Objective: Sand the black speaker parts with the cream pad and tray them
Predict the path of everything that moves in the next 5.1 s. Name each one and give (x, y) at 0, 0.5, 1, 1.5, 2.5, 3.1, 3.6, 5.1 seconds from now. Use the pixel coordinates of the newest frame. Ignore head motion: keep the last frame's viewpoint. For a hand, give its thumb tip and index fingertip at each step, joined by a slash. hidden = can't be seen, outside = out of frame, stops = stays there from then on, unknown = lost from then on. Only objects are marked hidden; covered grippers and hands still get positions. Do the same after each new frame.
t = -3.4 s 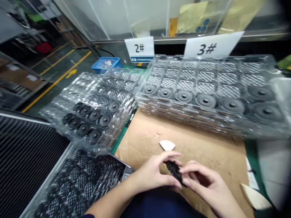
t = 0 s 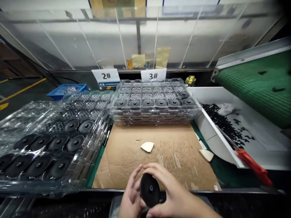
black round speaker part: (150, 190) (129, 167) (131, 158) (138, 150) (141, 160) (141, 164) (143, 162) (148, 185)
cream wedge-shaped sanding pad: (147, 147) (145, 145) (140, 155) (130, 145) (139, 160) (154, 157) (155, 145) (145, 169)
left hand: (144, 202)/(140, 167) (121, 170)/(126, 157) (124, 159)/(127, 150) (135, 159)/(136, 152) (141, 164)/(144, 157) (130, 165)/(138, 153) (139, 166)/(140, 154) (152, 174)/(160, 174)
right hand: outside/(141, 178) (147, 151)/(146, 142) (145, 157)/(140, 155) (141, 154)/(131, 147) (148, 160)/(138, 164) (157, 160)/(153, 152) (156, 154)/(151, 144) (160, 169)/(146, 170)

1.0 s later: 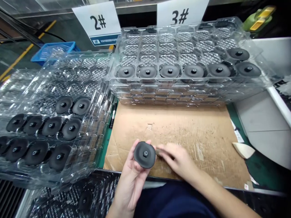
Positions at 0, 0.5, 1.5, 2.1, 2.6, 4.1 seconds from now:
black round speaker part: (145, 154) (155, 149) (162, 169) (162, 174) (165, 170) (175, 213)
cream wedge-shaped sanding pad: (156, 148) (149, 156) (182, 217) (171, 148) (186, 149) outside
left hand: (136, 159)/(138, 141) (153, 166)/(152, 150) (164, 180)/(165, 161) (146, 179)/(156, 154) (161, 182)/(158, 153) (183, 197)/(194, 194)
right hand: (162, 152)/(155, 148) (167, 172)/(149, 157) (195, 216)/(169, 214) (175, 151)/(169, 141) (185, 159)/(178, 145) outside

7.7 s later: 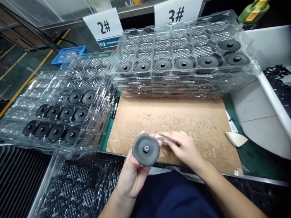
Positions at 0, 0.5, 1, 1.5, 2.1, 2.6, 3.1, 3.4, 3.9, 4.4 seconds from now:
black round speaker part: (146, 150) (140, 154) (142, 156) (144, 158) (152, 154) (136, 152) (181, 84) (204, 47) stops
cream wedge-shaped sanding pad: (160, 137) (134, 140) (133, 155) (158, 132) stops
left hand: (135, 156)/(142, 135) (141, 153)/(145, 136) unknown
right hand: (166, 142)/(159, 137) (150, 154)/(137, 143) (156, 152)/(138, 155) (164, 131)/(160, 123) (170, 157)/(164, 145) (160, 120)/(161, 131) (166, 102)/(167, 109) (167, 101)/(170, 109) (166, 102)/(168, 109) (162, 108)/(163, 109)

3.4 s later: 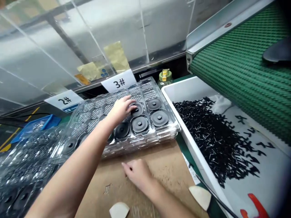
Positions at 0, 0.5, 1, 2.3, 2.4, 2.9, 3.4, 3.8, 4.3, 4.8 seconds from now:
black round speaker part: (279, 53) (279, 53) (279, 53) (192, 161) (188, 165) (152, 189) outside outside outside outside
cream wedge-shaped sanding pad: (119, 211) (119, 211) (119, 211) (119, 211) (119, 211) (119, 211) (119, 211) (119, 211) outside outside
left hand: (135, 106)/(135, 101) (91, 197)/(90, 180) outside/(95, 201) outside/(98, 214) outside/(98, 214) outside/(100, 213) outside outside outside outside
right hand: (123, 165)/(128, 173) (122, 166)/(128, 172) (121, 174)/(125, 171) unknown

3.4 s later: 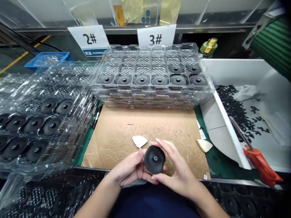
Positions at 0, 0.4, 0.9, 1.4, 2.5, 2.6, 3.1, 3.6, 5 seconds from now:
black round speaker part: (155, 159) (131, 160) (115, 156) (123, 155) (133, 158) (133, 160) (132, 167) (132, 158) (123, 160)
cream wedge-shaped sanding pad: (140, 141) (140, 141) (134, 143) (108, 177) (119, 177) (119, 165) (152, 143) (147, 146) (120, 180)
left hand: (144, 149)/(159, 152) (118, 162)/(129, 149) (94, 160)/(106, 146) (113, 162)/(118, 141) (134, 165)/(142, 159) unknown
right hand: (154, 174)/(157, 142) (143, 151)/(141, 139) (134, 146)/(131, 140) (106, 175)/(93, 169) (131, 172)/(120, 173) (138, 160)/(126, 160) (151, 147)/(149, 138) (144, 148)/(140, 142) (127, 183)/(113, 171)

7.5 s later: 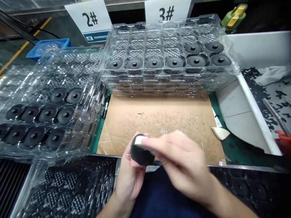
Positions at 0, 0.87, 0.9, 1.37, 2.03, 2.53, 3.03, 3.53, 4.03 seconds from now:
black round speaker part: (142, 151) (140, 146) (137, 155) (135, 158) (142, 160) (141, 156) (139, 152) (141, 146) (130, 151)
cream wedge-shaped sanding pad: (141, 142) (152, 138) (136, 143) (144, 173) (157, 142) (132, 160) (153, 129) (152, 132) (128, 162)
left hand: (135, 152)/(135, 135) (130, 151)/(132, 134) (130, 152)/(132, 134) (130, 165)/(132, 142) (128, 167)/(141, 143) unknown
right hand: (162, 150)/(146, 144) (161, 146)/(153, 128) (156, 151)/(146, 135) (151, 174)/(134, 166) (165, 142)/(157, 135) (151, 162)/(133, 160) (159, 133)/(146, 129) (158, 140)/(149, 127) (142, 164)/(126, 156)

